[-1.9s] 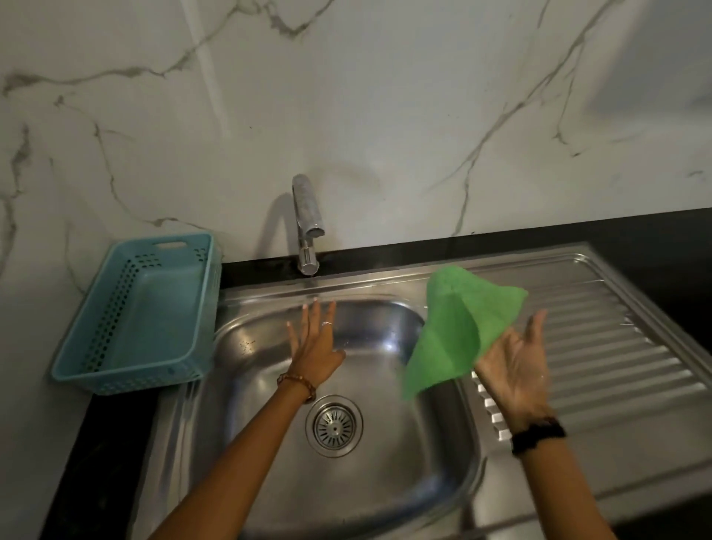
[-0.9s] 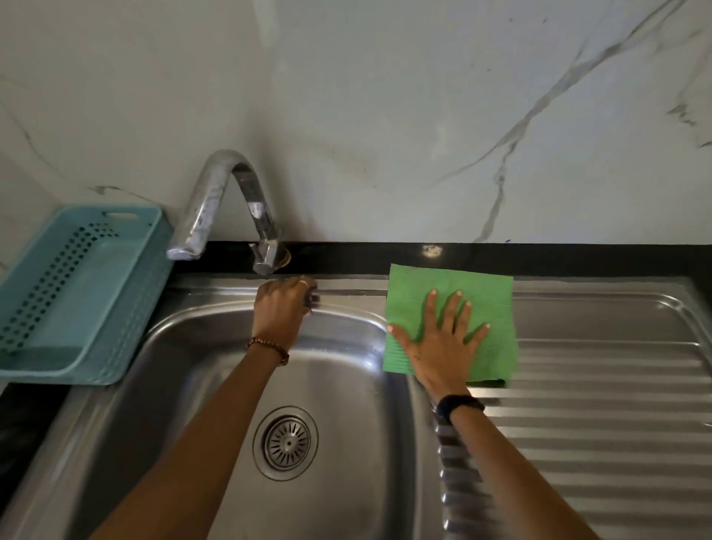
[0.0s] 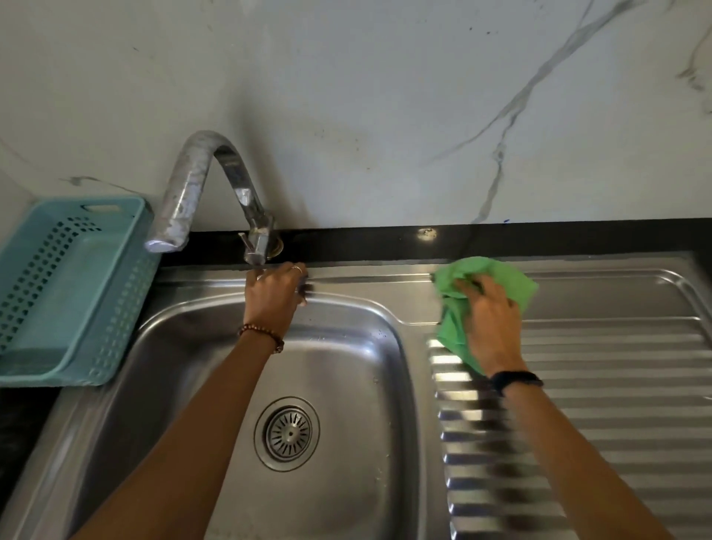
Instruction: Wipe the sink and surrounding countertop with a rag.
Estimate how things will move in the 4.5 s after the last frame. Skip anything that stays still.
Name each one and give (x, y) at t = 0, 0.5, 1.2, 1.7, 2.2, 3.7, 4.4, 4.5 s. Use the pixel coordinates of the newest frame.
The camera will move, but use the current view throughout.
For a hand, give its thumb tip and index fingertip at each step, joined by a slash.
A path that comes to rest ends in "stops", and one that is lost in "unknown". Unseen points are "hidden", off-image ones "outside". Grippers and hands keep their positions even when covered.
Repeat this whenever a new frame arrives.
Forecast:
green cleaning rag: (478, 303) (419, 298) (565, 302) (554, 299) (659, 298) outside (654, 354) (644, 348)
left hand: (299, 296)/(300, 277) (297, 294)/(302, 273) (461, 338)/(444, 277) (466, 341)/(451, 266) (604, 341)/(587, 285) (620, 363)/(621, 319) (534, 383)/(496, 326) (531, 386)/(491, 327)
right hand: (463, 308)/(457, 280) (376, 301)/(362, 278) (530, 308)/(538, 278) (515, 307)/(509, 275) (631, 314)/(627, 276) (670, 342)/(678, 303) (650, 327)/(654, 297) (624, 343)/(634, 309)

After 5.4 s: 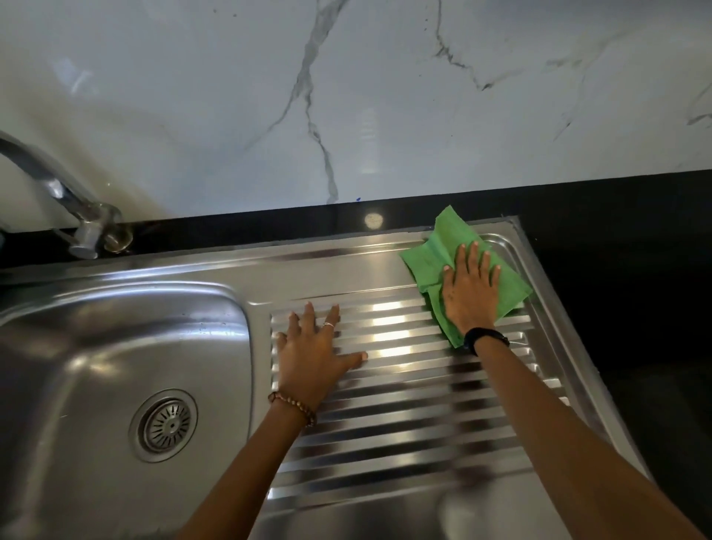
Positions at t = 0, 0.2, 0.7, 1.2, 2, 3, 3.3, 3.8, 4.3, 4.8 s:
green cleaning rag: (463, 276) (448, 279) (300, 293) (282, 331) (535, 338) (523, 317) (474, 315) (291, 329) (284, 378) (454, 350)
left hand: (361, 349)/(333, 300) (328, 355)/(305, 304) (286, 386)/(246, 344) (286, 387)/(245, 352) (489, 416)/(440, 347) (413, 416)/(365, 354) (331, 427)/(276, 379) (317, 437)/(256, 381) (304, 438)/(238, 386) (485, 453)/(449, 385)
right hand: (449, 266)/(466, 244) (404, 273)/(449, 250) (275, 295)/(283, 265) (259, 338)/(249, 309) (514, 333)/(519, 304) (498, 307)/(507, 283) (447, 305)/(458, 282) (261, 335)/(264, 305) (257, 392)/(243, 360) (438, 345)/(427, 320)

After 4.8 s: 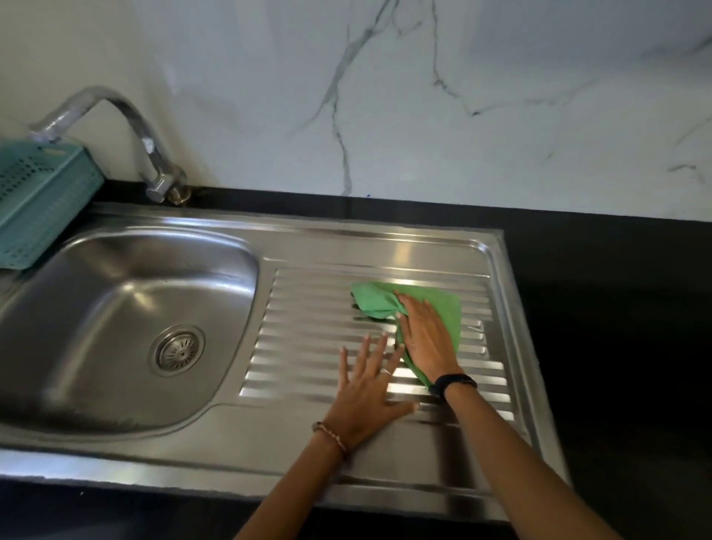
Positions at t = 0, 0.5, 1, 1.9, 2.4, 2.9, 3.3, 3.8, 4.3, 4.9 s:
green cleaning rag: (416, 321) (486, 378) (486, 341) (290, 319) (279, 341) (394, 342) (485, 361) (447, 362) (494, 412) (404, 376)
left hand: (418, 400)/(400, 339) (431, 405)/(412, 347) (410, 388)/(406, 347) (280, 402)/(239, 340) (281, 394)/(239, 346) (353, 437)/(306, 370) (380, 462)/(324, 377) (379, 456)/(324, 378) (380, 459)/(325, 377) (294, 436)/(232, 381)
right hand: (402, 313)/(399, 294) (471, 373)/(483, 343) (468, 326)/(481, 304) (262, 319)/(268, 293) (255, 345)/(252, 321) (376, 339)/(374, 317) (473, 355)/(474, 332) (436, 364)/(432, 335) (475, 415)/(490, 385) (381, 370)/(389, 346)

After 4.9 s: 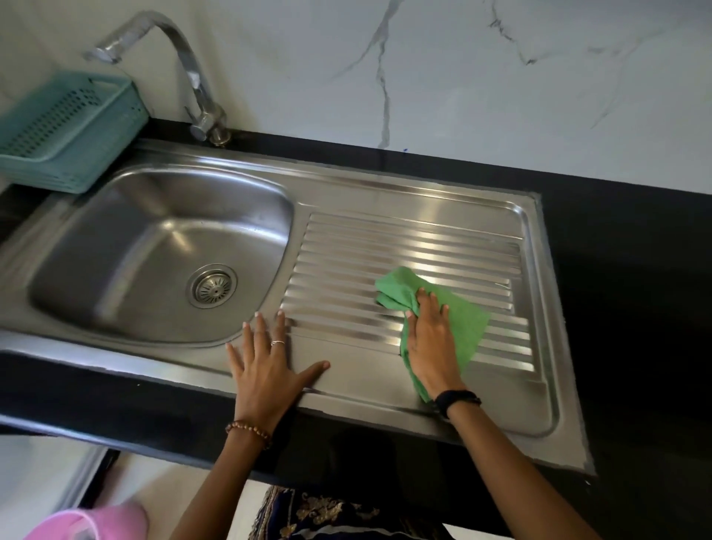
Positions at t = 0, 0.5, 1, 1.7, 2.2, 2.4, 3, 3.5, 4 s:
green cleaning rag: (432, 321) (306, 297) (371, 327) (525, 365) (321, 314) (279, 311) (383, 351) (515, 379) (453, 396)
left hand: (327, 358)/(271, 306) (324, 364)/(258, 318) (361, 371)/(322, 315) (364, 382)/(346, 324) (286, 367)/(245, 312) (271, 366)/(226, 317) (334, 392)/(335, 351) (366, 410)/(365, 363) (365, 409)/(364, 362)
right hand: (410, 312)/(419, 292) (282, 298)/(284, 276) (349, 324)/(345, 297) (503, 354)/(503, 334) (301, 315)/(300, 299) (260, 316)/(259, 299) (368, 351)/(365, 327) (523, 389)/(524, 373) (453, 404)/(460, 387)

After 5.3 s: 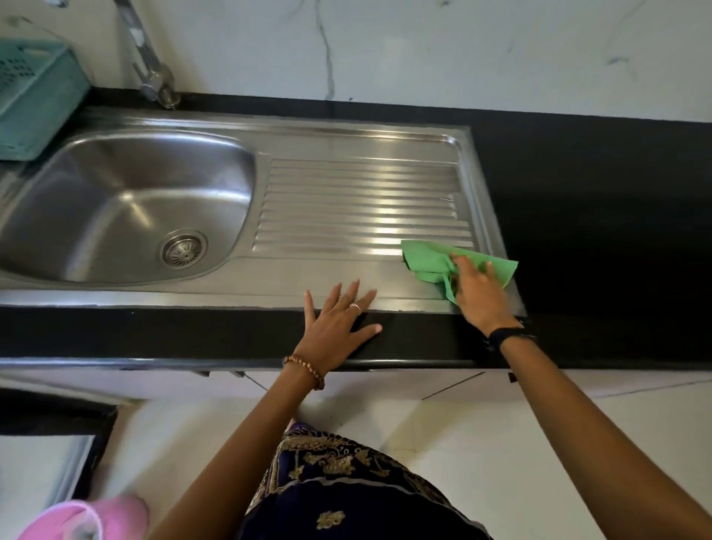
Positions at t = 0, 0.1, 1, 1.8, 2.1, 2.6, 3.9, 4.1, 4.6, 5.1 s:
green cleaning rag: (456, 266) (464, 271) (317, 290) (247, 271) (232, 261) (223, 280) (114, 285) (43, 281) (26, 274) outside
left hand: (378, 322)/(375, 284) (382, 326)/(380, 289) (231, 316)/(230, 294) (111, 303)/(118, 282) (108, 299)/(116, 281) (99, 295)/(113, 286) (15, 282)/(33, 274) outside outside outside
right hand: (464, 284)/(454, 256) (477, 286)/(468, 264) (331, 306)/(317, 287) (233, 299)/(233, 260) (201, 283)/(204, 255) (212, 299)/(201, 277) (109, 297)/(79, 280) (20, 293)/(2, 279) (15, 289)/outside outside

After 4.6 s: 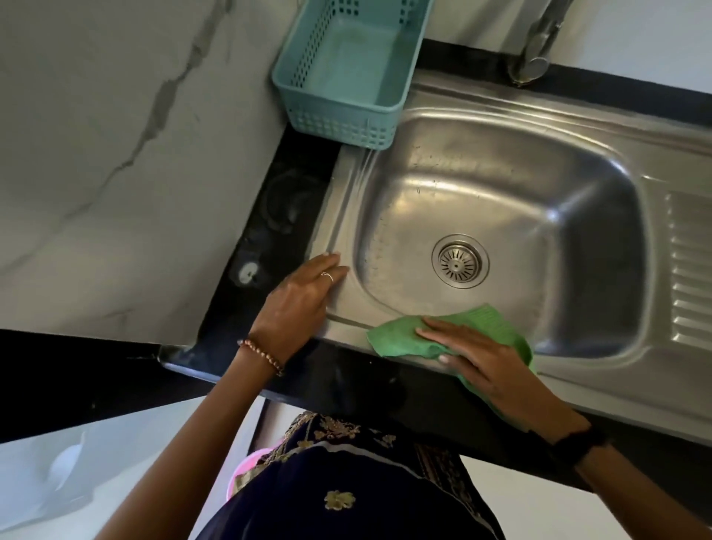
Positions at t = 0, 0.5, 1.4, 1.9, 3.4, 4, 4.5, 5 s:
green cleaning rag: (458, 342) (381, 293) (373, 194) (386, 213) (556, 141) (646, 199) (606, 340) (431, 314)
left hand: (321, 286)/(343, 263) (325, 250)/(344, 221) (364, 130)/(371, 127) (352, 198)/(360, 177) (469, 346)/(488, 327) (471, 347)/(482, 337) (467, 343)/(475, 335) (355, 293)/(359, 252)
right hand: (439, 353)/(416, 324) (336, 290)/(325, 249) (386, 191)/(371, 149) (406, 223)/(375, 193) (570, 151)/(563, 107) (654, 221)/(674, 203) (607, 345)/(635, 342) (434, 314)/(427, 311)

